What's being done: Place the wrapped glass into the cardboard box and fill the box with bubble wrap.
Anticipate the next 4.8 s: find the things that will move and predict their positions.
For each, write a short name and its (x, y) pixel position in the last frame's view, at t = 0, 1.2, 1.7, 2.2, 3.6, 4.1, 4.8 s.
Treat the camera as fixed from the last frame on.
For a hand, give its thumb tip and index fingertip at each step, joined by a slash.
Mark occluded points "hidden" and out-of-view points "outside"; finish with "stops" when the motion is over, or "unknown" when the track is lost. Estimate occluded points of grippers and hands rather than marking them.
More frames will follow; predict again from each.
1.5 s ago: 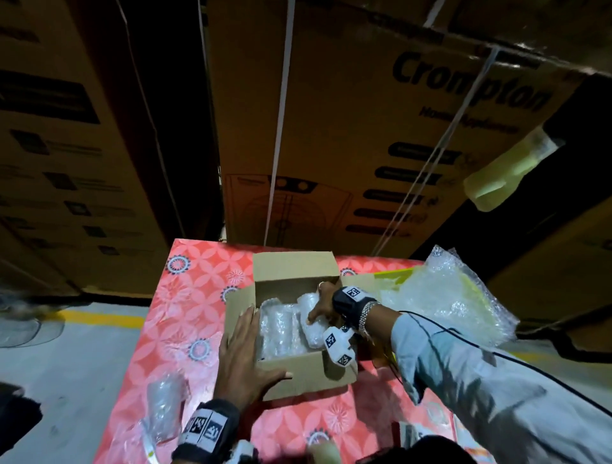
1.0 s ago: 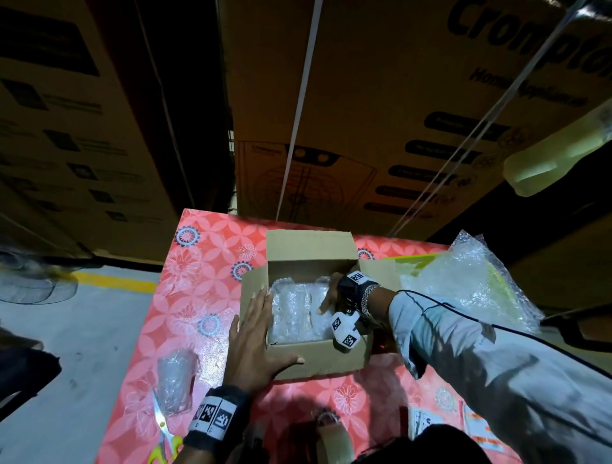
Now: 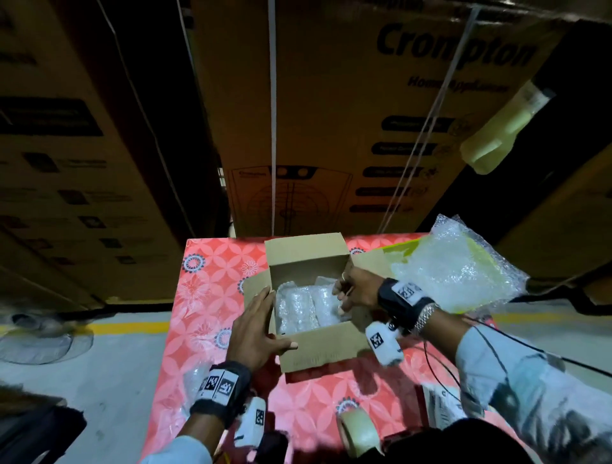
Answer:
small bubble wrap piece: hidden hidden (421, 272) (438, 269) (414, 317) (381, 332) (329, 346)
left hand: (297, 345)/(272, 289) (416, 309)/(416, 285) (424, 299)/(416, 278) (428, 284)/(419, 276) (410, 326)/(414, 324) (371, 313)/(385, 323) (318, 336)/(330, 335)
right hand: (343, 308)/(340, 296) (428, 287)/(420, 273) (430, 270)/(431, 270) (456, 262)/(461, 268) (415, 305)/(438, 306) (397, 324)/(377, 309) (342, 337)/(353, 321)

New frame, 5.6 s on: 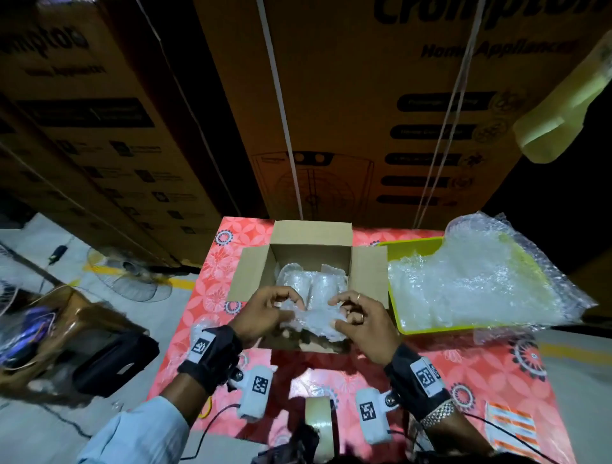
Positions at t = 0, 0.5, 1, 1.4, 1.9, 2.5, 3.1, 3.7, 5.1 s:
small bubble wrap piece: (316, 320) (318, 284) (310, 281) (322, 282) (319, 297) hidden hidden hidden hidden
left hand: (290, 318)/(298, 313) (306, 273)/(312, 265) (298, 263)/(306, 257) (272, 306)/(266, 256) (274, 321)/(260, 264) (275, 322)/(261, 264) (273, 321)/(261, 263) (335, 324)/(332, 279) (386, 274)/(384, 278)
right hand: (334, 324)/(334, 310) (322, 307)/(318, 301) (310, 294)/(309, 287) (311, 304)/(309, 298) (308, 289)/(305, 280) (315, 292)/(315, 296) (319, 283)/(310, 287) (427, 304)/(429, 305) (413, 280)/(419, 284)

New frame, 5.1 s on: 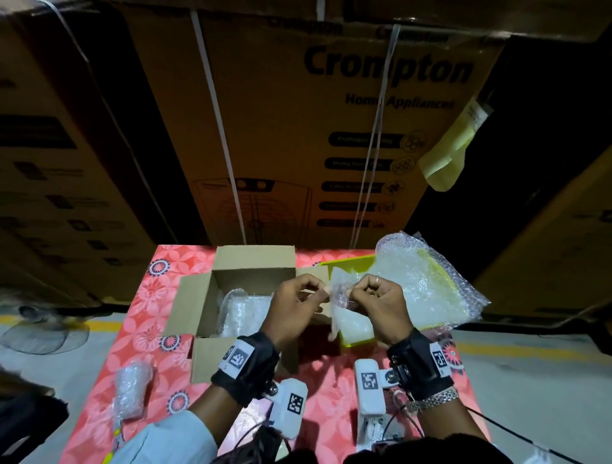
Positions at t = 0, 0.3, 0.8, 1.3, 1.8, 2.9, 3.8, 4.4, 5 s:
small bubble wrap piece: (344, 301) (311, 320) (274, 336) (273, 344) (263, 355) (243, 347) (252, 314) hidden hidden
left hand: (327, 290)/(325, 294) (306, 315)/(293, 299) (284, 338)/(273, 311) (251, 333)/(258, 328) (257, 345)/(250, 332) (233, 352)/(231, 333) (231, 347)/(206, 294) stops
right hand: (351, 294)/(356, 296) (330, 307)/(341, 311) (296, 323)/(298, 316) (300, 334)/(290, 336) (277, 346)/(278, 335) (251, 347)/(258, 347) (258, 306)/(250, 306) (266, 331)/(254, 342) (250, 337)/(252, 345)

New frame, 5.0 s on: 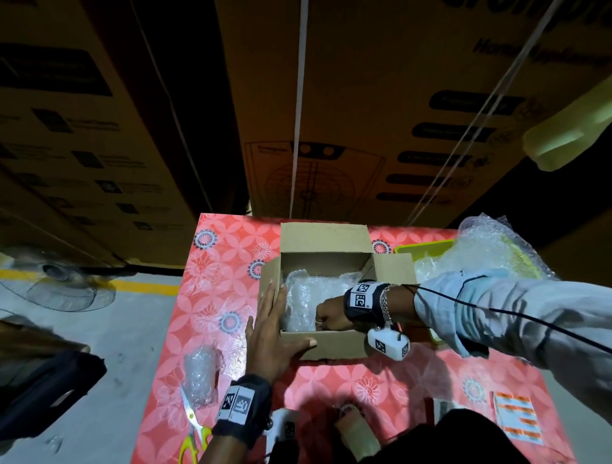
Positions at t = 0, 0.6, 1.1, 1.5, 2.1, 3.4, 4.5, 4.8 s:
ragged bubble wrap piece: hidden hidden hidden hidden (460, 282) (454, 334) (369, 367) (356, 362)
left hand: (316, 342)/(284, 282) (393, 328)/(382, 288) (446, 329)/(443, 297) (443, 329)/(437, 302) (454, 323)/(447, 301) (437, 312)/(432, 306) (352, 351)/(347, 322) (342, 340)/(337, 336)
right hand: (326, 327)/(326, 334) (449, 306)/(441, 307) (462, 292)/(470, 288) (458, 289)/(456, 286) (467, 283)/(470, 286) (469, 322)/(483, 319) (396, 350)/(397, 331) (385, 347)/(386, 347)

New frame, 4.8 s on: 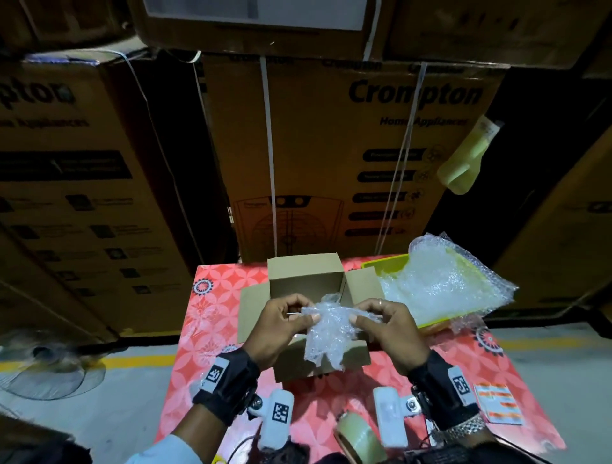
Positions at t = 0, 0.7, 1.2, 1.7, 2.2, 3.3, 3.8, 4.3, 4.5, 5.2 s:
ragged bubble wrap piece: (331, 332) (370, 317) (381, 326) (351, 326) (314, 294) hidden hidden hidden hidden hidden
left hand: (318, 317)/(314, 314) (356, 313)/(346, 297) (363, 327)/(369, 321) (345, 337)/(328, 310) (300, 330)/(277, 303) (306, 348)/(274, 308) (305, 348)/(274, 310) (306, 349)/(275, 309) (305, 350)/(275, 311) (301, 352)/(274, 310)
right hand: (351, 318)/(351, 317) (388, 316)/(393, 300) (395, 323)/(398, 319) (361, 336)/(364, 314) (321, 300)/(323, 288) (309, 298)/(303, 300) (331, 288)/(326, 291) (325, 299)/(326, 299) (322, 312)/(308, 305) (309, 299)/(302, 295)

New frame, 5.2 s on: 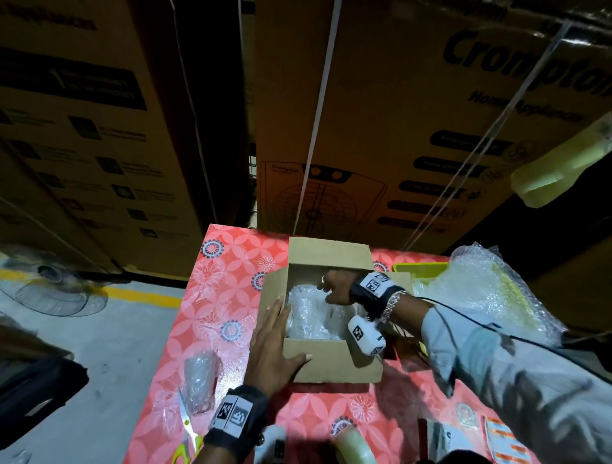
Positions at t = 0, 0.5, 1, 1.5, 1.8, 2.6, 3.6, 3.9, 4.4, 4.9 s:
rectangular bubble wrap sheet: hidden hidden (430, 309) (445, 298) (482, 301) (452, 340) (360, 392) (352, 384) (367, 382) (396, 380)
left hand: (311, 357)/(288, 302) (353, 336)/(351, 304) (426, 359)/(428, 335) (430, 359)/(430, 337) (493, 321)/(468, 302) (430, 314)/(427, 312) (322, 338)/(335, 353) (338, 361)/(327, 343) (331, 348)/(344, 358) (380, 356)/(375, 344)
right hand: (330, 296)/(321, 287) (450, 324)/(449, 323) (435, 316)/(443, 307) (443, 311)/(458, 323) (485, 320)/(475, 318) (485, 337)/(461, 338) (398, 359)/(388, 364) (374, 372)/(384, 355) (400, 360)/(393, 364) (413, 364)/(416, 352)

